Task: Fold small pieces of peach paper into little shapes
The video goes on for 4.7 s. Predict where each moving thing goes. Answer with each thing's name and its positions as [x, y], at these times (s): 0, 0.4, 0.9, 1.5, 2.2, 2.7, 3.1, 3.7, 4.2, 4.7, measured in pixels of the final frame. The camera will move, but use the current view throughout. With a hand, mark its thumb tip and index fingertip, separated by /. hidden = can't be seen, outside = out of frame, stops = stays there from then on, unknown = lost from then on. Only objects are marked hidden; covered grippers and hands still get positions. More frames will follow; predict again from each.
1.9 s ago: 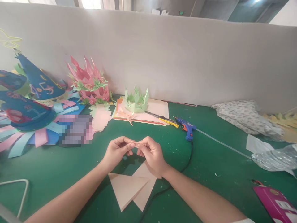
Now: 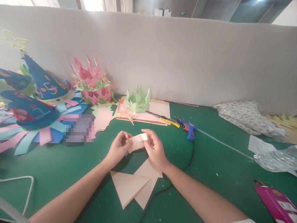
left hand: [133, 140]/[128, 140] [133, 138]/[129, 134] [133, 139]/[129, 134] [133, 141]/[131, 135] [134, 142]/[134, 139] [136, 144]/[137, 140] [137, 145]/[137, 141] [136, 144]/[133, 138] [135, 145]/[133, 141] [134, 146]/[132, 141]
right hand: [146, 140]/[142, 132] [145, 144]/[138, 140] [143, 144]/[137, 141] [144, 145]/[137, 142] [141, 142]/[139, 143] [142, 141]/[142, 142] [142, 141]/[142, 142] [142, 142]/[141, 143] [142, 146]/[141, 139] [141, 146]/[144, 138]

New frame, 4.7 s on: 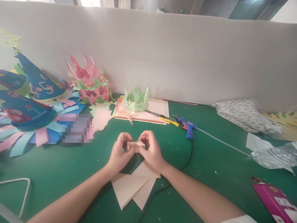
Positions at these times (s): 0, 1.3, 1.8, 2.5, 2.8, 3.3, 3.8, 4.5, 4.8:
small folded peach paper: [136, 146] [137, 146] [137, 143] [136, 149] [136, 150] [136, 150] [137, 150] [140, 146] [141, 143]
left hand: [133, 146]/[131, 141] [133, 147]/[133, 143] [134, 144]/[135, 143] [134, 144]/[136, 145] [134, 144]/[135, 146] [134, 142]/[135, 145] [135, 141]/[135, 145] [134, 139]/[136, 140] [143, 152]/[140, 142]
right hand: [140, 146]/[142, 137] [141, 143]/[144, 137] [139, 141]/[142, 138] [139, 146]/[139, 143] [140, 145]/[138, 144] [139, 144]/[138, 145] [141, 145]/[137, 144] [144, 143]/[142, 141] [145, 138]/[145, 138]

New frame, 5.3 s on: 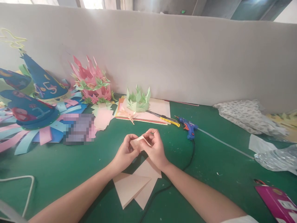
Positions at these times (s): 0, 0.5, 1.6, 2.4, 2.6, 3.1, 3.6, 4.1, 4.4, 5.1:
small folded peach paper: [139, 143] [133, 137] [134, 136] [132, 136] [132, 136] [133, 137] [134, 137] [134, 137] [134, 137] [134, 139]
left hand: [141, 145]/[137, 139] [133, 138]/[129, 132] [134, 139]/[129, 133] [133, 137]/[128, 132] [133, 137]/[128, 132] [133, 138]/[130, 134] [134, 139]/[131, 134] [135, 139]/[130, 134] [135, 139]/[130, 135] [135, 141]/[131, 136]
right hand: [142, 140]/[147, 135] [144, 141]/[141, 137] [143, 139]/[140, 135] [142, 143]/[137, 144] [141, 143]/[137, 145] [139, 144]/[136, 145] [138, 145]/[137, 147] [139, 144]/[137, 147] [138, 145]/[137, 146] [141, 144]/[140, 147]

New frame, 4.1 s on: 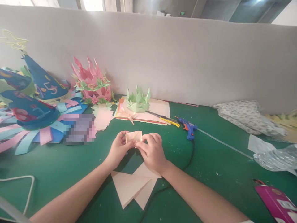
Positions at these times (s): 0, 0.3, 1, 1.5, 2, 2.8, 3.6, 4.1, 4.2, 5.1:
small folded peach paper: [134, 137] [134, 137] [134, 139] [133, 139] [134, 139] [136, 141] [137, 144] stops
left hand: [135, 139]/[130, 134] [135, 139]/[130, 135] [135, 141]/[131, 136] [134, 138]/[129, 133] [137, 141]/[132, 135] [136, 138]/[135, 137] [137, 142]/[136, 139] stops
right hand: [139, 144]/[137, 147] [138, 145]/[137, 146] [141, 144]/[140, 147] [144, 137]/[139, 138] [140, 140]/[142, 147] [142, 139]/[143, 147] [139, 141]/[147, 148] [143, 138]/[146, 149] [143, 138]/[146, 149] [141, 140]/[146, 149]

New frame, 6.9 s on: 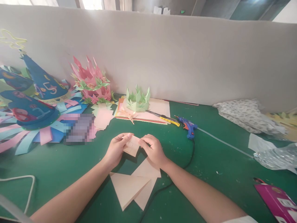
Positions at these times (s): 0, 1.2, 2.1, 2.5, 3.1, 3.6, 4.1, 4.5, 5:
small folded peach paper: [132, 146] [137, 149] [142, 149] [142, 152] [135, 139] [136, 138] stops
left hand: [132, 134]/[133, 136] [138, 143]/[135, 145] [139, 142]/[136, 147] [139, 144]/[137, 149] [132, 136]/[129, 136] [132, 137]/[133, 136] [133, 137]/[133, 133] [133, 138]/[132, 131] [134, 139]/[133, 131]
right hand: [139, 140]/[142, 149] [142, 138]/[146, 148] [145, 137]/[144, 142] [141, 140]/[140, 145] [141, 140]/[140, 143] [141, 144]/[138, 140] [141, 143]/[139, 137] [140, 142]/[137, 136] [142, 141]/[138, 136]

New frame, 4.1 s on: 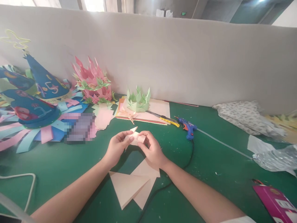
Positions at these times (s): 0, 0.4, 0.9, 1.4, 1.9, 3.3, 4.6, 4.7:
small folded peach paper: [135, 138] [135, 136] [136, 136] [135, 137] [136, 138] [138, 143] [135, 146] [135, 146]
left hand: [133, 136]/[133, 133] [133, 138]/[132, 131] [134, 138]/[133, 131] [134, 140]/[134, 131] [136, 140]/[135, 132] [137, 141]/[139, 137] [137, 143]/[130, 135] [137, 143]/[130, 136]

